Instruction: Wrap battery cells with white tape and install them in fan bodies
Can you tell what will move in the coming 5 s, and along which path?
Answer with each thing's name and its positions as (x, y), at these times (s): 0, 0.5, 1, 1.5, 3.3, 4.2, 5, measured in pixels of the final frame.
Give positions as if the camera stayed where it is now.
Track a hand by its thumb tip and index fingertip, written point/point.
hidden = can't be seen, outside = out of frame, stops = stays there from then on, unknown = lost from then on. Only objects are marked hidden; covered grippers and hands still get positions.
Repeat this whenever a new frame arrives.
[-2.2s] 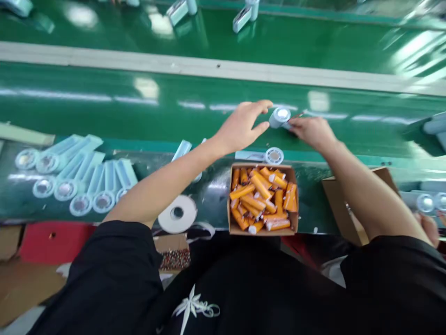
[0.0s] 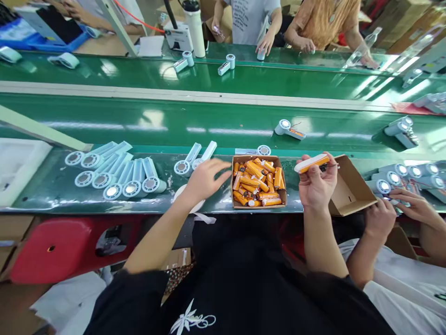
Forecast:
white tape roll: (187, 198) (206, 186) (206, 186) (206, 186) hidden (205, 196) (217, 202)
light blue fan body: (256, 151) (261, 131) (259, 143) (262, 144) (313, 125) stops
orange battery cell: (312, 164) (314, 172) (300, 122) (274, 134) (320, 131) stops
left hand: (224, 172)/(227, 166) (271, 157)/(269, 150) (250, 139)/(253, 141) (253, 141)/(255, 146) unknown
right hand: (313, 164)/(324, 153) (314, 172)/(324, 165) (297, 123)/(309, 109) (269, 137)/(271, 129) (221, 213)/(221, 205) (260, 192)/(257, 180) (259, 178)/(251, 180)

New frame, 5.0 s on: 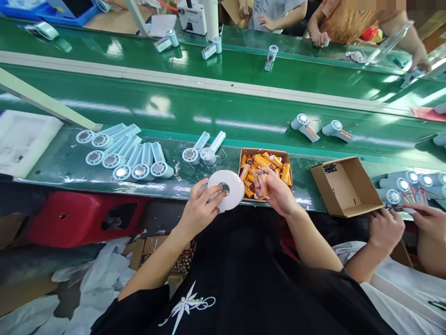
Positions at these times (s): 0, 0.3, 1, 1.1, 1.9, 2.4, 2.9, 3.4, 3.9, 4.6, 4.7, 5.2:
white tape roll: (225, 190) (227, 191) (225, 188) (228, 190) (207, 185) (207, 185) (207, 185) (207, 185) (203, 184) (167, 181) (173, 181) (228, 197)
light blue fan body: (212, 150) (212, 150) (212, 150) (212, 150) (241, 146) (244, 129) (258, 127) (257, 122) (266, 126) stops
orange battery cell: (263, 183) (261, 184) (253, 182) (255, 181) (333, 179) (344, 173) (277, 102) (276, 116) (275, 130) stops
left hand: (214, 200)/(226, 193) (217, 201)/(227, 194) (232, 198)/(232, 189) (233, 201)/(233, 191) (232, 156)/(234, 149) (238, 142)/(238, 134) (249, 133)/(250, 133) (257, 122)/(258, 122) (214, 189)/(213, 181) (177, 195)/(173, 184) (181, 197)/(178, 185) (222, 211)/(229, 202)
right hand: (270, 170)/(260, 171) (255, 190)/(255, 175) (251, 186)/(257, 171) (261, 179)/(269, 166) (321, 190)/(338, 180) (321, 186)/(337, 177) (268, 121)/(269, 108) (258, 134)/(256, 129) (271, 143)/(269, 134) (230, 220)/(228, 211) (249, 206)/(245, 196) (272, 197)/(273, 195)

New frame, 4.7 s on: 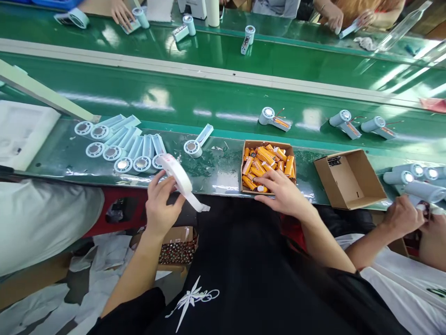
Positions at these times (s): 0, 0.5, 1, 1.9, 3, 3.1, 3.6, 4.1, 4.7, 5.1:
white tape roll: (176, 174) (232, 190) (235, 191) (216, 188) (210, 182) (210, 182) (210, 182) (198, 189) (158, 184) (194, 183)
light blue fan body: (197, 142) (197, 142) (197, 142) (197, 142) (247, 125) (248, 126) (251, 120) (271, 116) (299, 117) (299, 117)
orange battery cell: hidden (273, 176) (301, 166) (349, 149) (257, 116) (257, 120) hidden hidden (307, 122) (307, 122)
left hand: (184, 190)/(180, 178) (225, 204)/(233, 196) (229, 205)/(239, 195) (226, 203)/(224, 190) (248, 117)/(247, 118) (249, 116)/(249, 117) (251, 115)/(250, 107) (200, 202)/(200, 182) (167, 194)/(163, 184) unknown
right hand: (252, 199)/(248, 189) (276, 190)/(278, 188) unknown

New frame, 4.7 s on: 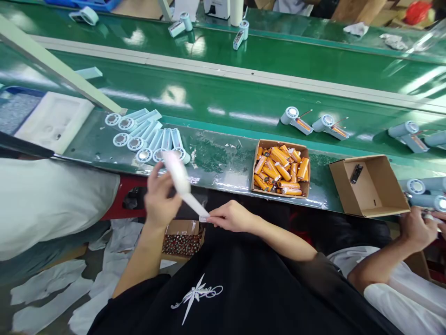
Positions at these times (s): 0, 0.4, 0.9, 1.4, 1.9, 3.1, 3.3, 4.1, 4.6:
white tape roll: (176, 173) (209, 176) (245, 178) (249, 173) (214, 169) (228, 160) (228, 160) (228, 160) (227, 168)
light blue fan body: (178, 145) (178, 145) (178, 145) (178, 145) (178, 145) (264, 127) (268, 128) (267, 122) (284, 117)
orange battery cell: hidden (281, 157) (285, 168) (277, 175) (335, 155) (279, 112) (281, 111) hidden hidden
right hand: (205, 222)/(207, 226) (278, 162)/(281, 153) (285, 174)/(286, 170) (262, 185)/(263, 166) (331, 157)/(360, 139) (273, 119)/(272, 109) (275, 119)/(275, 109) (266, 131)/(266, 127) (287, 126)/(282, 120)

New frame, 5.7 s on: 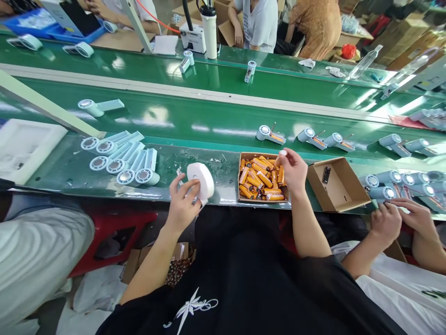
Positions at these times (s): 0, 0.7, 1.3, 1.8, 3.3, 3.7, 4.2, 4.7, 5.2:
white tape roll: (201, 181) (230, 198) (227, 187) (213, 188) (213, 185) (213, 185) (213, 185) (210, 180) (198, 185)
light blue fan body: (146, 170) (146, 170) (146, 170) (146, 170) (242, 134) (246, 135) (246, 131) (250, 131) (274, 133)
orange battery cell: (282, 169) (249, 189) (255, 177) (311, 139) hidden hidden hidden hidden (282, 136)
left hand: (196, 194)/(204, 184) (222, 210)/(234, 204) (232, 195)/(233, 186) (218, 210)/(219, 191) (242, 125)/(243, 126) (246, 127)/(245, 126) (245, 137)/(245, 130) (199, 191)/(206, 179) (195, 201)/(202, 192)
right hand: (280, 154)/(281, 146) (255, 205)/(257, 203) (250, 179)/(255, 172) (304, 144)/(311, 139) (244, 136)/(241, 133) (249, 137)/(245, 137) (249, 138)/(246, 140) (253, 142)/(251, 136) (213, 234)/(218, 239)

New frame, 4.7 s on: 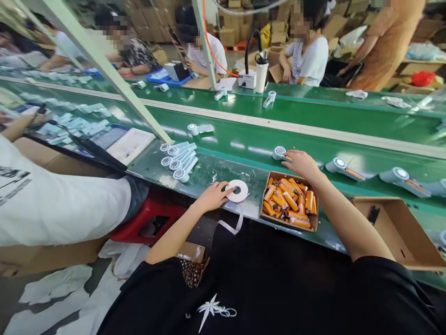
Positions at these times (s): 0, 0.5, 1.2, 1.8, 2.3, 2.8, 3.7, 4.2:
white tape roll: (237, 191) (228, 191) (233, 192) (251, 207) (248, 202) (248, 196) (225, 185) (225, 185)
light blue fan body: (282, 154) (304, 158) stops
light blue fan body: (199, 128) (199, 128) (199, 128) (199, 128) (199, 128) (199, 128) (218, 130) (263, 145)
orange battery cell: hidden hidden (282, 189) (275, 209) (280, 189) (278, 191) (350, 205) (343, 176)
left hand: (226, 198)/(234, 189) (223, 204)/(230, 197) (226, 203)/(238, 196) (238, 212)/(253, 213) (238, 208)/(253, 207) (246, 207)/(255, 201) (228, 134)/(225, 134) (253, 149)/(258, 151)
right hand: (284, 164)/(283, 158) (231, 238)/(234, 246) (277, 191)/(279, 186) (268, 208)/(269, 197) (288, 198)/(286, 186) (274, 195)/(284, 183) (346, 206)/(361, 200) (336, 178)/(355, 168)

